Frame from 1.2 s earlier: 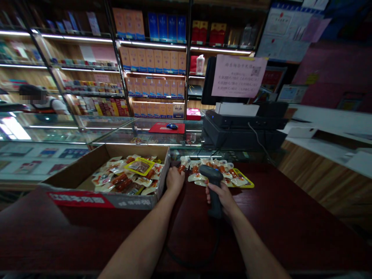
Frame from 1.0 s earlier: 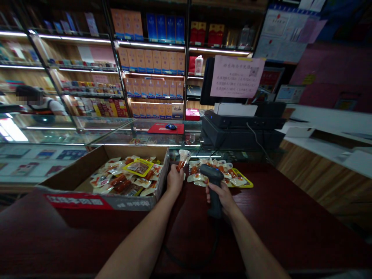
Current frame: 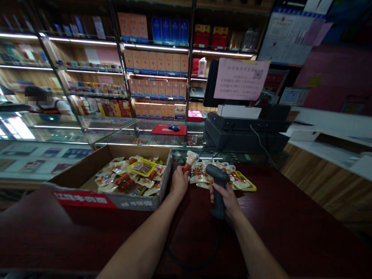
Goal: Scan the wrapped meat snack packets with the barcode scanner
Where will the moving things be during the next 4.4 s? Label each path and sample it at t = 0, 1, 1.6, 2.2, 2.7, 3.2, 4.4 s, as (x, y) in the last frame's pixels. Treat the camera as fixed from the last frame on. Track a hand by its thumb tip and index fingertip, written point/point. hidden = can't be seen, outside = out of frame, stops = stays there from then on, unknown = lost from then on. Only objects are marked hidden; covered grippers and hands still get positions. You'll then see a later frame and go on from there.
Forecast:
dark gray barcode scanner: (219, 188) (178, 187) (225, 185) (231, 186) (228, 188) (228, 189) (189, 189)
left hand: (186, 172)/(185, 169) (143, 161)/(138, 155) (199, 166)/(199, 173) (196, 170)/(195, 172) (188, 172)/(188, 174) (188, 170)/(188, 173) (160, 167)/(160, 159)
right hand: (213, 183)/(212, 185) (172, 184)/(170, 183) (218, 181)/(216, 181) (226, 182)/(224, 183) (222, 183)/(221, 186) (222, 183)/(221, 184) (183, 185)/(182, 184)

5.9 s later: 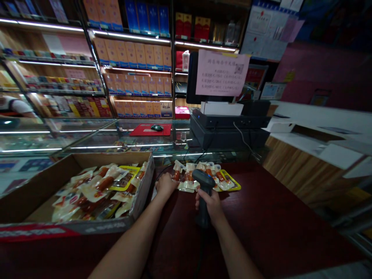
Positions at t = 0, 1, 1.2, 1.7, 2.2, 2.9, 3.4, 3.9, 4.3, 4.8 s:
dark gray barcode scanner: (204, 194) (208, 195) (208, 195) (202, 196) (164, 199) (211, 194) (213, 196) (210, 198) (210, 197) (202, 199)
wrapped meat snack packet: (177, 173) (174, 167) (174, 167) (170, 164) (91, 180) hidden hidden hidden hidden hidden
wrapped meat snack packet: hidden (188, 191) (188, 191) (188, 191) (188, 191) (189, 191) (172, 175) (177, 176) (176, 176) (169, 170)
left hand: (178, 181)/(173, 178) (165, 170)/(165, 171) (165, 170)/(164, 172) (163, 167)/(162, 167) (98, 176)/(84, 167) (189, 187)/(180, 183) (173, 182)/(171, 179) (176, 182)/(172, 179) (175, 182)/(172, 179) (169, 176)/(164, 173)
right hand: (198, 187)/(198, 190) (200, 189)/(201, 194) (200, 190)/(201, 195) (195, 190)/(194, 189) (156, 194)/(156, 192) (204, 189)/(204, 190) (207, 191)/(206, 190) (204, 193)/(204, 198) (203, 193)/(204, 196) (194, 193)/(194, 194)

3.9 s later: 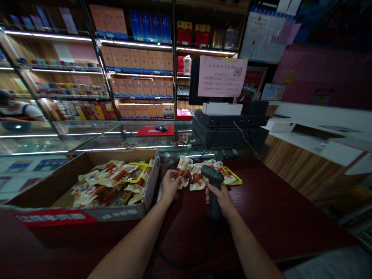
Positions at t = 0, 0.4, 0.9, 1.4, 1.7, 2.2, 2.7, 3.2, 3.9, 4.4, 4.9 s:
dark gray barcode scanner: (213, 188) (213, 188) (205, 189) (169, 191) (174, 190) (215, 186) (214, 188) (215, 188) (212, 188) (176, 186) (180, 189)
wrapped meat snack packet: (182, 170) (181, 171) (175, 163) (120, 171) hidden hidden hidden hidden hidden hidden hidden
wrapped meat snack packet: (187, 176) (187, 176) (187, 176) (187, 176) (187, 176) (186, 172) (183, 166) (185, 167) (183, 164) (132, 157) hidden
left hand: (181, 176)/(177, 174) (180, 176)/(177, 174) (175, 170)/(170, 167) (124, 167)/(113, 159) (137, 165)/(132, 157) (188, 175)/(181, 170) (182, 173)/(179, 166) (184, 173)/(181, 167) (183, 169)/(179, 161) (134, 164)/(127, 156) (148, 162)/(142, 153)
right hand: (208, 184)/(208, 189) (207, 184)/(207, 188) (199, 183)/(198, 185) (162, 187)/(161, 186) (167, 186)/(166, 186) (209, 181)/(208, 182) (208, 183)/(208, 185) (208, 183)/(209, 187) (206, 182)/(206, 185) (170, 182)/(169, 183) (173, 185)/(172, 186)

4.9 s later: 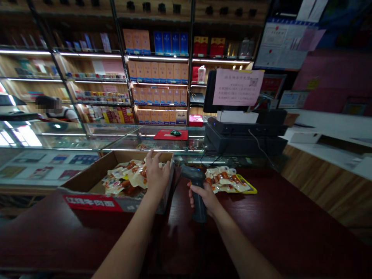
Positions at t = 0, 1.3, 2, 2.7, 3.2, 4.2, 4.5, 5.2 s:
dark gray barcode scanner: (196, 189) (233, 195) (233, 195) (215, 188) (185, 188) (242, 195) (242, 195) (239, 195)
wrapped meat snack packet: (210, 181) (202, 174) (201, 174) (188, 161) (146, 165) hidden hidden hidden
wrapped meat snack packet: hidden hidden hidden hidden hidden (223, 180) (222, 180) (206, 175)
left hand: (168, 162)/(164, 154) (203, 181)/(199, 174) (204, 181)/(200, 175) (192, 168)/(186, 160) (149, 166)/(143, 158) (223, 178)/(219, 185) (219, 180)/(216, 181) (199, 179)/(193, 182)
right hand: (191, 185)/(189, 186) (227, 188)/(227, 190) (227, 189)/(227, 194) (210, 183)/(207, 183) (179, 182)/(179, 185) (238, 190)/(235, 188) (238, 190)/(235, 190) (234, 191)/(231, 192)

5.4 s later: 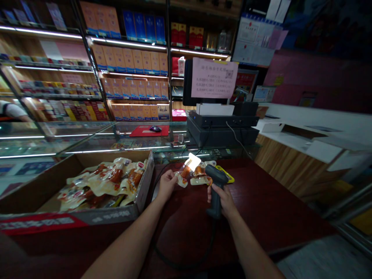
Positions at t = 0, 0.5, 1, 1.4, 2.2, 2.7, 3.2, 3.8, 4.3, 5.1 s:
dark gray barcode scanner: (217, 188) (216, 188) (189, 188) (163, 193) (216, 185) (218, 185) (217, 185) (218, 186) (219, 185) (214, 188)
wrapped meat snack packet: (187, 170) (186, 170) (145, 159) (102, 175) hidden hidden hidden hidden hidden hidden
wrapped meat snack packet: (201, 181) (201, 181) (201, 181) (201, 181) (201, 181) (203, 179) (205, 179) (207, 180) (203, 177) (183, 171)
left hand: (178, 177)/(173, 180) (178, 176)/(173, 179) (134, 166)/(129, 173) (109, 175)/(104, 170) (191, 170)/(192, 178) (198, 175)/(196, 178) unknown
right hand: (211, 184)/(210, 187) (211, 184)/(210, 185) (182, 184)/(181, 183) (156, 190)/(155, 189) (211, 180)/(210, 181) (214, 180)/(213, 181) (213, 181)/(212, 181) (213, 181)/(212, 182) (214, 181)/(213, 181) (209, 182)/(208, 185)

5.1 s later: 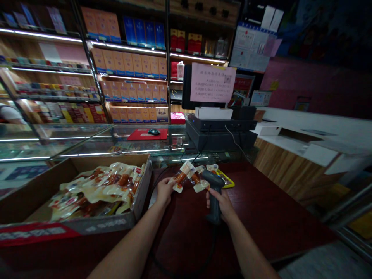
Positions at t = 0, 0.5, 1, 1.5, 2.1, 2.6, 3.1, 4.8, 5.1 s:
dark gray barcode scanner: (214, 193) (213, 193) (200, 191) (179, 194) (217, 191) (222, 194) (220, 194) (198, 194) (178, 194)
wrapped meat snack packet: (182, 177) (181, 177) (157, 167) (82, 184) hidden hidden hidden hidden hidden
wrapped meat snack packet: (196, 179) (196, 179) (196, 179) (196, 179) (196, 179) (196, 179) (191, 174) (138, 165) (93, 180)
left hand: (177, 180)/(175, 179) (176, 180)/(174, 179) (156, 170)/(155, 169) (106, 175)/(98, 169) (189, 180)/(184, 179) (191, 185)/(186, 182) (189, 180)/(185, 182) (140, 162)/(137, 167) (111, 171)/(99, 170)
right hand: (208, 188)/(208, 190) (208, 188)/(207, 191) (194, 188)/(193, 187) (172, 190)/(172, 188) (211, 186)/(211, 189) (217, 189)/(215, 189) (214, 191)/(212, 190) (192, 189)/(190, 187) (172, 190)/(170, 189)

